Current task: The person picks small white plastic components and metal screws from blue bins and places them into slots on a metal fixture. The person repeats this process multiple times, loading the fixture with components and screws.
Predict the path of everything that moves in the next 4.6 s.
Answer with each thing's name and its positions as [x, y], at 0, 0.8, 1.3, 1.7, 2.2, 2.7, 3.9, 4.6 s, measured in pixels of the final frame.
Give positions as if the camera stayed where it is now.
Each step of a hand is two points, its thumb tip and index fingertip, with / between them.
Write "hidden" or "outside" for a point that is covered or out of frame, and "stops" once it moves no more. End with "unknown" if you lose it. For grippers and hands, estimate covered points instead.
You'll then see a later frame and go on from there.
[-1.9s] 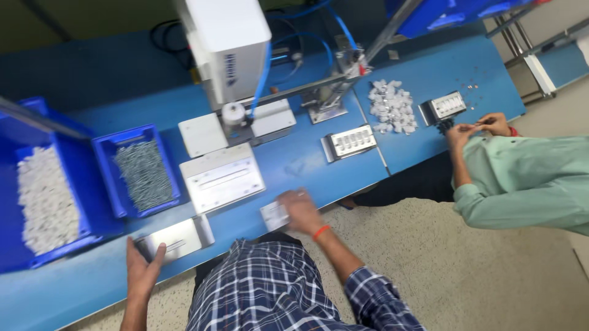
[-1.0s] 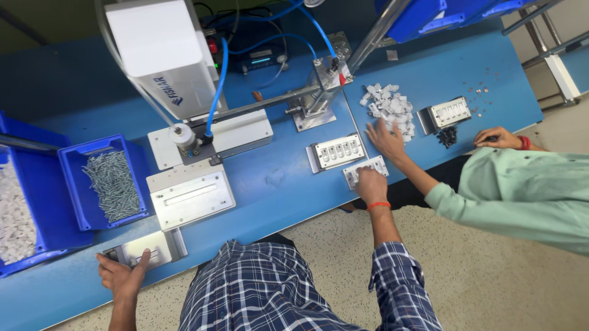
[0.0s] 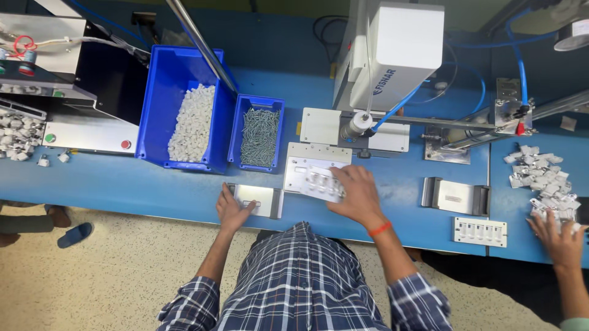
left hand: [255, 204]/[221, 183] [254, 203]/[222, 183] [252, 202]/[220, 182] [249, 204]/[220, 185] [250, 197]/[250, 184] [265, 149]/[269, 132] [255, 134]/[262, 133] [259, 136]/[264, 132]
right hand: [333, 203]/[334, 171] [320, 193]/[316, 161] [339, 178]/[351, 154] [398, 98]/[404, 86] [397, 107]/[401, 94] [341, 218]/[360, 195] [339, 215]/[358, 191] unknown

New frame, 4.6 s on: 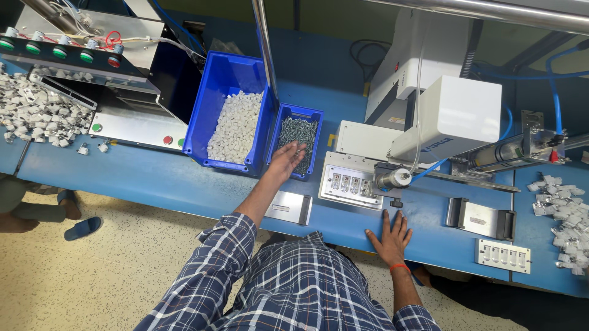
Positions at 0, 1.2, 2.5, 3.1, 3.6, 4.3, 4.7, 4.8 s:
handful of metal screws: [294, 154] [294, 155] [291, 155] [295, 172] [315, 218] hidden hidden hidden
single metal screw: hidden hidden hidden hidden [329, 215] [338, 224] [346, 229] [349, 230]
left hand: [295, 145]/[298, 143] [299, 150]/[301, 142] [292, 148]/[297, 142] [298, 165]/[303, 156] [320, 219]/[327, 207] [301, 174]/[304, 176] [304, 167]/[308, 159] [304, 166]/[307, 159]

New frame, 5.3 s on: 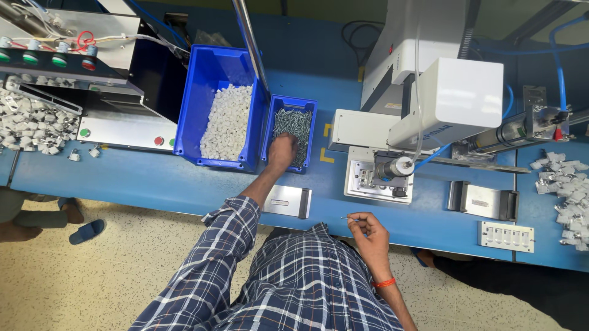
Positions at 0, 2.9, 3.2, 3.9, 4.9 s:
handful of metal screws: hidden hidden hidden [294, 216] [311, 224]
single metal screw: [352, 219] hidden hidden [367, 194] hidden

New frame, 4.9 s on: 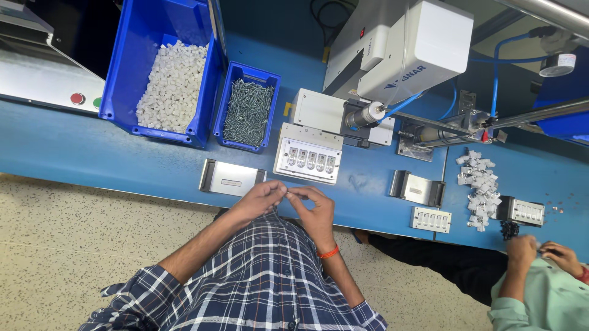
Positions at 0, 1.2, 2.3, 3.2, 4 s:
left hand: [284, 189]/[286, 199] [275, 192]/[282, 179] [275, 185]/[282, 169] [282, 195]/[298, 163] [259, 170]/[260, 151]
right hand: [290, 195]/[290, 189] [290, 192]/[291, 180] [323, 158]/[325, 155] [291, 193]/[291, 184] [311, 159]/[314, 156]

